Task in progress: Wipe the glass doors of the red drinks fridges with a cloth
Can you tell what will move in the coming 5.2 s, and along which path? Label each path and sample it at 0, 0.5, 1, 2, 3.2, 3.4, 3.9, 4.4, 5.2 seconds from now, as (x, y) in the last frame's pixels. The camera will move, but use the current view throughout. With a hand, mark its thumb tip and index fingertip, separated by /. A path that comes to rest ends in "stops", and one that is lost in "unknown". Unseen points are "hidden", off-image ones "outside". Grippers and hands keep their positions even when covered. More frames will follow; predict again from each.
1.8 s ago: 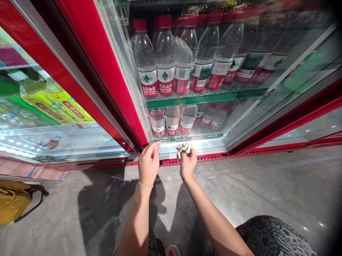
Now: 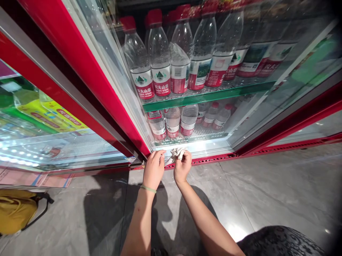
white cleaning cloth: (177, 154) (180, 161) (193, 157) (195, 157) (208, 147) (170, 150) (154, 165) (142, 143) (163, 162)
left hand: (162, 156)/(166, 152) (161, 154)/(165, 151) (166, 152)/(168, 150) (157, 159)/(161, 155) (165, 158)/(169, 154) (147, 160)/(152, 155) (138, 165)/(144, 160) (136, 161)/(140, 157) (146, 155)/(150, 153)
right hand: (176, 160)/(176, 157) (182, 158)/(181, 157) (194, 162)/(191, 156) (193, 162)/(195, 157) (207, 151)/(207, 143) (172, 152)/(167, 149) (158, 164)/(153, 162) (150, 146)/(141, 140) (169, 161)/(162, 158)

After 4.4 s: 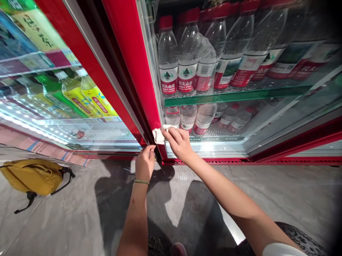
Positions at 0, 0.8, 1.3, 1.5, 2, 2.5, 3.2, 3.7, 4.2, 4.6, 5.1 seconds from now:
white cleaning cloth: (161, 134) (176, 156) (210, 113) (201, 156) (273, 107) (266, 144) (255, 156) (281, 130) (224, 155) (252, 110) (205, 138)
left hand: (152, 150)/(155, 147) (163, 146)/(166, 145) (188, 133)/(190, 130) (191, 137)/(194, 134) (221, 142)/(223, 140) (240, 148)/(243, 147) (249, 153)/(253, 153) (215, 141)/(216, 140) (201, 144)/(203, 143) (195, 141)/(197, 140) (178, 142)/(180, 140)
right hand: (168, 138)/(161, 131) (182, 155)/(175, 152) (211, 119)/(210, 109) (207, 155)/(200, 153) (266, 114)/(269, 107) (260, 144)/(258, 142) (256, 159)/(249, 156) (278, 128)/(283, 126) (225, 158)/(218, 157) (250, 111)/(249, 106) (203, 142)/(197, 140)

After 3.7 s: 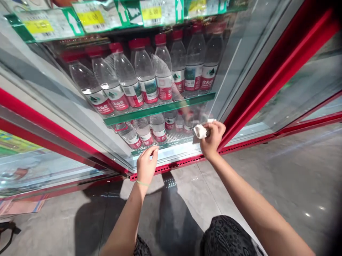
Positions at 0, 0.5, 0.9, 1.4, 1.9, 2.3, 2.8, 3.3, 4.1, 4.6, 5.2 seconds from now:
white cleaning cloth: (202, 129) (176, 158) (173, 119) (148, 148) (135, 174) (92, 128) (144, 168) outside hidden hidden hidden
left hand: (156, 150)/(159, 148) (147, 155)/(150, 153) (140, 154)/(143, 152) (124, 159)/(127, 156) (106, 168)/(110, 165) (104, 168)/(108, 164) (117, 163)/(121, 160) (87, 72)/(103, 74) unknown
right hand: (200, 129)/(203, 126) (177, 161)/(173, 161) (171, 121)/(171, 116) (147, 153)/(143, 152) (135, 175)/(131, 174) (99, 138)/(88, 130) (145, 168)/(142, 168) outside unknown

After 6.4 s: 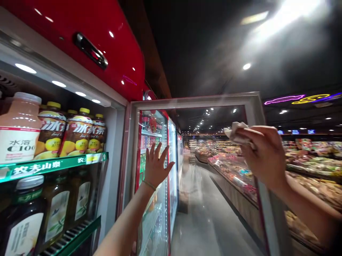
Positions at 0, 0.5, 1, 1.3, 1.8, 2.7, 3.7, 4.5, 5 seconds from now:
white cleaning cloth: (237, 132) (148, 126) (154, 118) (159, 123) (184, 113) (207, 115) (214, 127) (219, 142) (207, 151)
red-framed glass fridge door: (200, 185) (182, 171) (182, 170) (186, 177) (190, 181) (182, 176) (176, 171) (174, 174) (177, 179)
right hand: (244, 139)/(236, 129) (148, 130)/(144, 127) (152, 126)/(144, 121) (160, 130)/(151, 125) (181, 124)/(173, 116) (196, 124)/(192, 114) (211, 131)/(209, 119) (215, 145)/(214, 133) (210, 154)/(206, 142)

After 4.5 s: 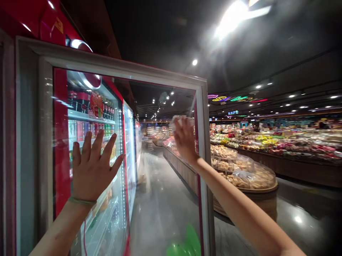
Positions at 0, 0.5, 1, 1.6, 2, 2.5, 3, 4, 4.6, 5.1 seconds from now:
white cleaning cloth: (180, 124) (168, 135) (167, 122) (168, 109) (165, 122) (166, 115) (153, 111) (110, 105) (88, 129) (119, 121)
red-framed glass fridge door: (128, 171) (133, 177) (136, 179) (138, 179) (138, 178) (139, 183) (141, 179) (145, 181) (145, 176) (148, 175)
right hand: (175, 128)/(175, 114) (170, 139)/(168, 125) (167, 133)/(163, 120) (160, 122)/(155, 108) (161, 135)/(152, 123) (161, 132)/(155, 119) (151, 130)/(142, 115) (113, 126)/(99, 114) (90, 140)/(70, 134) (121, 142)/(102, 132)

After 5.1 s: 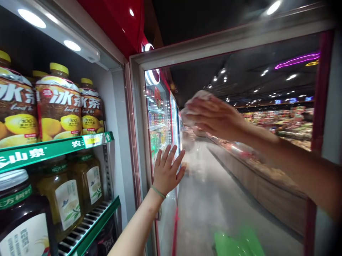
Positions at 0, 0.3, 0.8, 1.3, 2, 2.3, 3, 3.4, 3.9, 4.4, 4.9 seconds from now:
white cleaning cloth: (197, 105) (317, 95) (180, 121) (198, 124) (216, 139) (161, 155) (269, 169) (252, 153) (223, 103) (187, 80) (157, 80)
red-framed glass fridge door: (227, 156) (222, 163) (218, 165) (220, 164) (218, 163) (215, 161) (206, 155) (207, 156) (217, 167) (222, 156) (227, 148)
left hand: (183, 165)/(184, 151) (183, 165)/(185, 151) (169, 168)/(174, 160) (161, 168)/(167, 161) (164, 175)/(170, 166) (150, 180)/(153, 170) (184, 181)/(183, 168) (183, 180)/(180, 167) (181, 179)/(181, 166) (177, 162)/(177, 151) (169, 130)/(170, 117)
right hand: (197, 125)/(183, 116) (296, 117)/(300, 92) (179, 136)/(167, 123) (194, 140)/(186, 127) (205, 151)/(205, 137) (158, 167)/(152, 157) (253, 173)/(259, 159) (234, 164)/(236, 150) (207, 117)/(207, 102) (179, 101)/(171, 89) (156, 93)/(145, 85)

